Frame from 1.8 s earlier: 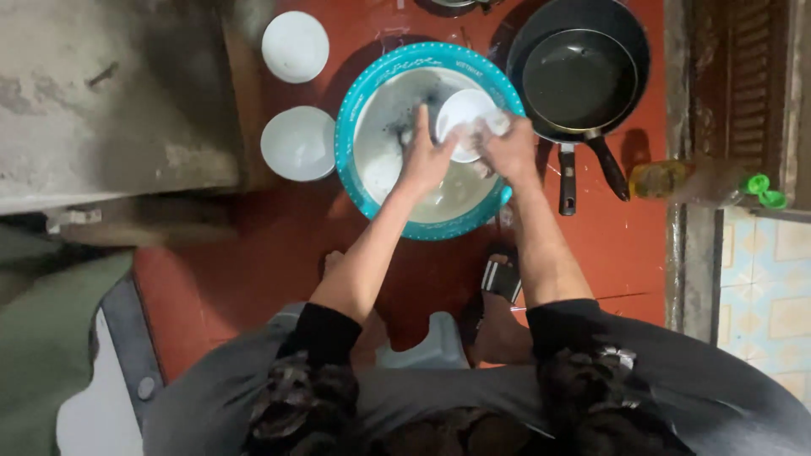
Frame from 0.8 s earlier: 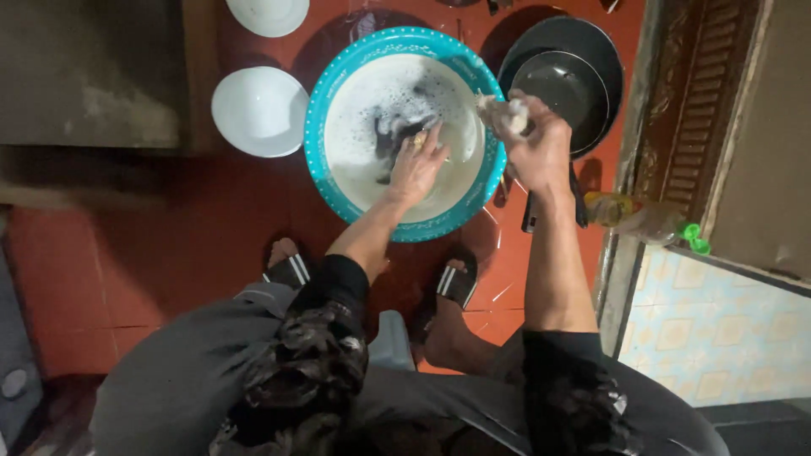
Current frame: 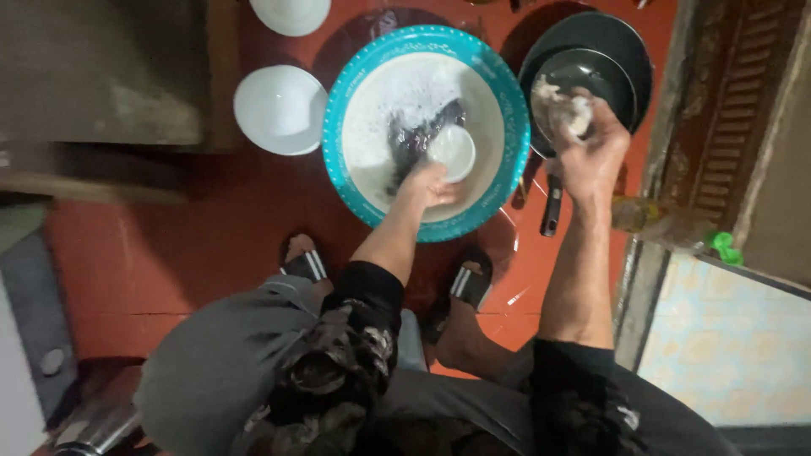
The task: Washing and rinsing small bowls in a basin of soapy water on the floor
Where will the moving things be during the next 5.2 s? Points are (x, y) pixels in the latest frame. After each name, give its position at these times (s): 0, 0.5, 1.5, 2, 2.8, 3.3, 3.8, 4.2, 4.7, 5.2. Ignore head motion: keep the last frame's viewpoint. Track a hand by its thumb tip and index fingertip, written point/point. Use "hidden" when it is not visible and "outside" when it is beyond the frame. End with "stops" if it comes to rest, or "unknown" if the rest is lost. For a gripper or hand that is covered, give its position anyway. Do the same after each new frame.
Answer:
small white bowl: (449, 153) (462, 121) (294, 103) (301, 108) stops
small white bowl: hidden outside outside outside outside (508, 132) (458, 138) (451, 151) (451, 131) (445, 127)
soapy dishcloth: (561, 110) (577, 112) (594, 89) (620, 62) (653, 70) (689, 82) (634, 98) (619, 87) (621, 101) (626, 115)
left hand: (444, 165)/(440, 165) (436, 124)/(436, 123) (262, 103)/(255, 97) outside outside (466, 131)/(464, 110) (446, 168)/(446, 156) (447, 160)/(447, 183) (422, 140)/(416, 137) (408, 121)/(409, 108)
right hand: (551, 117)/(568, 96) (574, 117)/(589, 94) (587, 100)/(607, 76) (610, 69)/(630, 52) (641, 74)/(664, 57) (669, 90)/(705, 67) (625, 109)/(651, 82) (608, 96)/(634, 70) (611, 109)/(633, 88) (630, 125)/(658, 89)

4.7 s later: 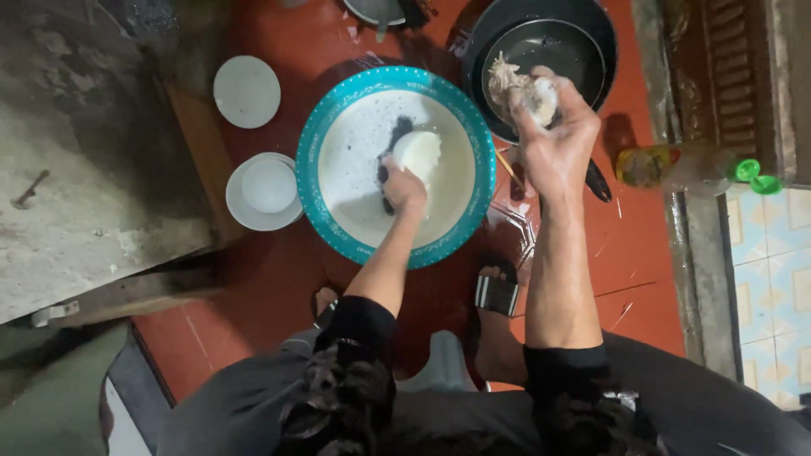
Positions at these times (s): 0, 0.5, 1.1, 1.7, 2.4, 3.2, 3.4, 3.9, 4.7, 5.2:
small white bowl: (417, 155) (393, 150) (418, 167) (413, 178) (419, 194) (428, 165) (427, 162) (430, 158) (431, 175) (424, 181)
soapy dishcloth: (523, 92) (538, 102) (419, 145) (425, 177) (412, 162) (439, 176) (442, 169) (443, 169) (439, 177) (433, 176)
left hand: (404, 167)/(399, 166) (373, 160)/(376, 146) (398, 161)/(397, 137) (396, 175)/(387, 143) (408, 175)/(413, 145) (414, 174)/(401, 147) (405, 181)/(400, 144) (407, 175)/(400, 144) (412, 181)/(414, 147) (403, 184)/(404, 150)
right hand: (517, 103)/(530, 77) (541, 111)/(560, 68) (411, 162)/(423, 121) (410, 181)/(423, 176) (412, 176)/(406, 153) (431, 171)/(431, 174) (431, 168)/(435, 175) (431, 171)/(432, 172) (427, 181)/(441, 194) (426, 178)/(434, 174)

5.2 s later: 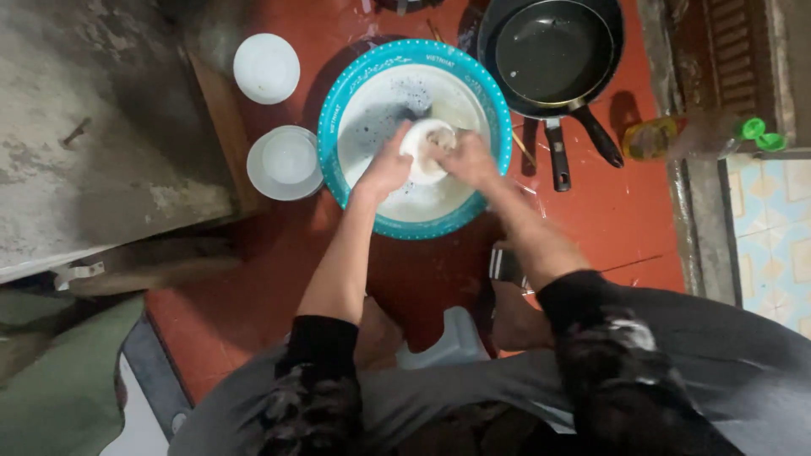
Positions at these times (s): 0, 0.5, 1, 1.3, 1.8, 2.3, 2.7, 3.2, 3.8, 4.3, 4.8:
small white bowl: (428, 151) (414, 133) (419, 128) (405, 143) (401, 135) (439, 148) (435, 139) (416, 136) (417, 138) (419, 142) (421, 147)
soapy dishcloth: (437, 146) (425, 136) (429, 128) (455, 114) (426, 129) (459, 132) (455, 121) (428, 123) (423, 115) (414, 132) (440, 124)
left hand: (408, 153)/(408, 122) (399, 120)/(393, 122) (412, 131)/(405, 122) (392, 129)/(381, 132) (399, 136)/(395, 130) (445, 157)/(416, 129) (440, 159)/(435, 151) (432, 161)/(425, 158) (443, 162)/(443, 146) (454, 180)/(449, 156) (423, 137)/(421, 130)
right hand: (431, 147)/(438, 145) (412, 151)/(428, 153) (419, 146)/(425, 147) (454, 122)/(448, 121) (423, 131)/(424, 121) (454, 133)/(454, 133) (446, 108)/(448, 119) (411, 128)/(420, 131) (414, 122)/(415, 116) (405, 127)/(412, 122) (433, 108)/(430, 97)

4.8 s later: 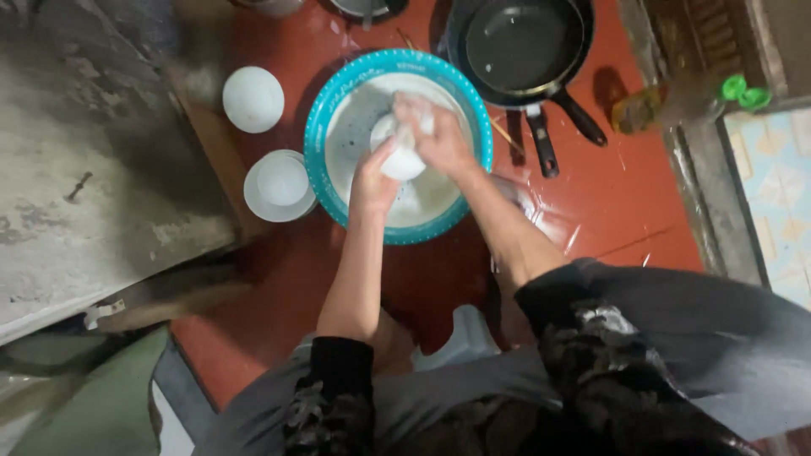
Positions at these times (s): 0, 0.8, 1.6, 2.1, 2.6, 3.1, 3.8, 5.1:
small white bowl: (399, 148) (398, 136) (392, 135) (398, 138) (393, 123) (378, 153) (412, 142) (434, 173)
soapy dishcloth: (413, 124) (432, 119) (420, 106) (422, 104) (431, 134) (395, 145) (433, 127) (466, 109)
left hand: (400, 139)/(398, 132) (405, 143)/(400, 132) (389, 130)/(388, 123) (404, 141)/(407, 128) (397, 140)/(400, 116) (355, 127)/(379, 127) (398, 146)/(386, 121) (423, 173)/(419, 182)
right hand: (403, 109)/(399, 99) (434, 95)/(416, 100) (414, 93)/(422, 100) (414, 72)/(432, 111) (434, 95)/(416, 102) (380, 145)/(398, 139) (419, 140)/(433, 128) (452, 115)/(455, 108)

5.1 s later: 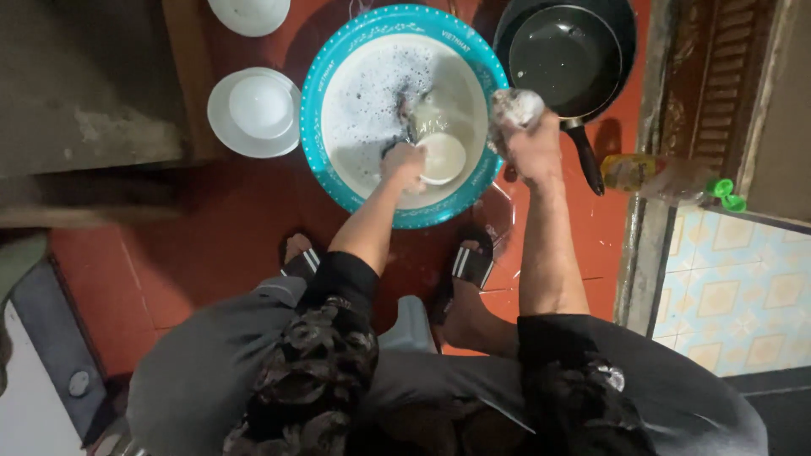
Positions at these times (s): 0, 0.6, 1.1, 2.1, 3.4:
small white bowl: (440, 158) (439, 128) (319, 44) (275, 94) (285, 97)
soapy dishcloth: (514, 111) (547, 94) (533, 88) (535, 73) (565, 56)
shallow white dish: (250, 8) (250, 8) (250, 8) (250, 8) outside
left hand: (427, 153)/(418, 161) (423, 137)/(422, 141) (299, 46)/(289, 16) (260, 89)/(249, 90) outside
right hand: (499, 112)/(502, 105) (528, 87)/(534, 81) (514, 77)/(520, 79) (512, 69)/(521, 62) (541, 49)/(559, 30)

